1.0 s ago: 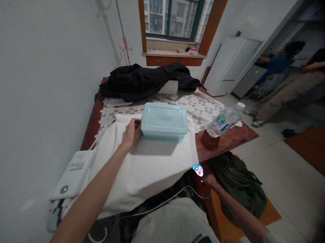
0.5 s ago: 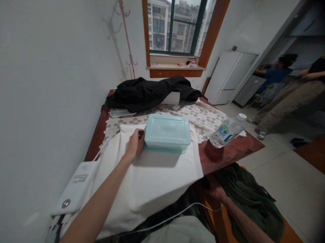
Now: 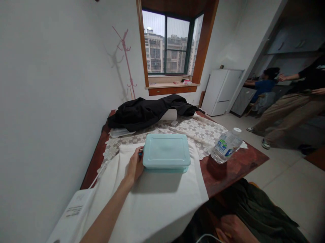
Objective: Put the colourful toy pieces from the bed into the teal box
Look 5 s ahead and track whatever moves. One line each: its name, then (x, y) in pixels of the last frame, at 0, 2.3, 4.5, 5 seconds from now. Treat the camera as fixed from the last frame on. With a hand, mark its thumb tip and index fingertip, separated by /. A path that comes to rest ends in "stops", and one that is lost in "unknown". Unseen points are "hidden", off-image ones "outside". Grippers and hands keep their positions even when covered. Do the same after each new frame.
teal plastic box: (167, 153) hidden (160, 178) (164, 180)

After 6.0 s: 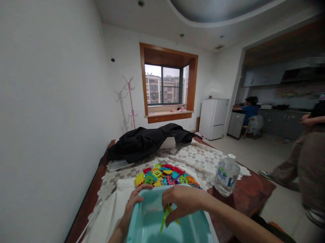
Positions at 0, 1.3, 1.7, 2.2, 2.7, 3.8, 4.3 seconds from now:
teal plastic box: (170, 217) (168, 211) (168, 212) (168, 210) (168, 211) (167, 213) (165, 204)
yellow and green toy pieces: (168, 216) (166, 224) stops
right hand: (165, 231)/(165, 217) (191, 201)/(187, 178) (192, 199)/(187, 192) unknown

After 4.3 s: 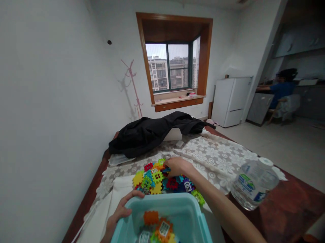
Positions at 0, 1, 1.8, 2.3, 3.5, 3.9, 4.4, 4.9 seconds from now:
teal plastic box: (161, 220) (161, 236) outside outside outside outside stops
handful of red, blue and yellow toy pieces: (166, 169) (158, 200) outside stops
handful of red, green and purple toy pieces: hidden hidden hidden (163, 170) (167, 162) (155, 202) outside outside
left hand: (132, 209)/(140, 196) (132, 213)/(141, 197) (133, 216)/(143, 198) stops
right hand: (169, 178)/(166, 168) (160, 198)/(156, 192) (165, 197)/(156, 169) (169, 178)/(161, 171) (166, 161)/(162, 155) (154, 202)/(145, 189) outside outside

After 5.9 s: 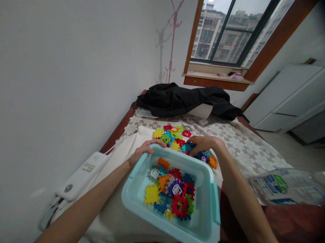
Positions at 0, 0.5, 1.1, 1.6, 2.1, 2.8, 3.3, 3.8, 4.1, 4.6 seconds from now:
handful of blue, teal and red toy pieces: (189, 147) (190, 145) (188, 147) (190, 147) (191, 144) (193, 131) (174, 186) (166, 197) stops
right hand: (191, 157)/(186, 144) (192, 154)/(190, 144) (189, 158)/(185, 144) (191, 157)/(187, 146) (193, 153)/(187, 145) (189, 138)/(187, 129) (180, 195)/(163, 185) (179, 192)/(160, 173) (173, 134)/(169, 126) (172, 147)/(169, 139)

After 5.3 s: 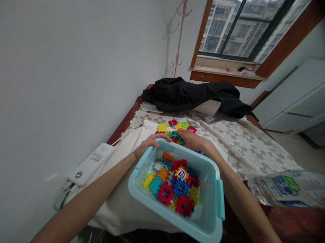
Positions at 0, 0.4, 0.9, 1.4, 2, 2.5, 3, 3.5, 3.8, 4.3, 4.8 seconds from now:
handful of teal, orange and green toy pieces: (176, 138) (179, 139) (180, 139) (180, 140) (187, 131) (176, 175) (163, 185) stops
right hand: (178, 148)/(173, 135) (180, 148)/(174, 137) (180, 146)/(173, 141) (180, 147)/(173, 143) (184, 135)/(183, 131) (181, 180)/(168, 178) (185, 168)/(174, 154) (183, 149)/(176, 137) (182, 152)/(177, 143) (180, 154)/(174, 143) (180, 153)/(174, 144)

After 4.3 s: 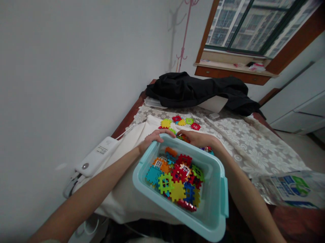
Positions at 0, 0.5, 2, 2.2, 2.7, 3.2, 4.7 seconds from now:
teal plastic box: (180, 184) (180, 184) (180, 185) (180, 184) (180, 185) (181, 185) (176, 175)
handful of blue, red, green and orange toy pieces: (183, 138) (184, 138) (185, 137) (185, 137) (195, 143) (177, 171) (177, 178)
right hand: (183, 150)/(177, 139) (183, 149)/(177, 140) (188, 144)/(184, 140) (188, 142)/(182, 135) (191, 154)/(189, 142) (179, 182)/(174, 170) (207, 167)/(211, 145)

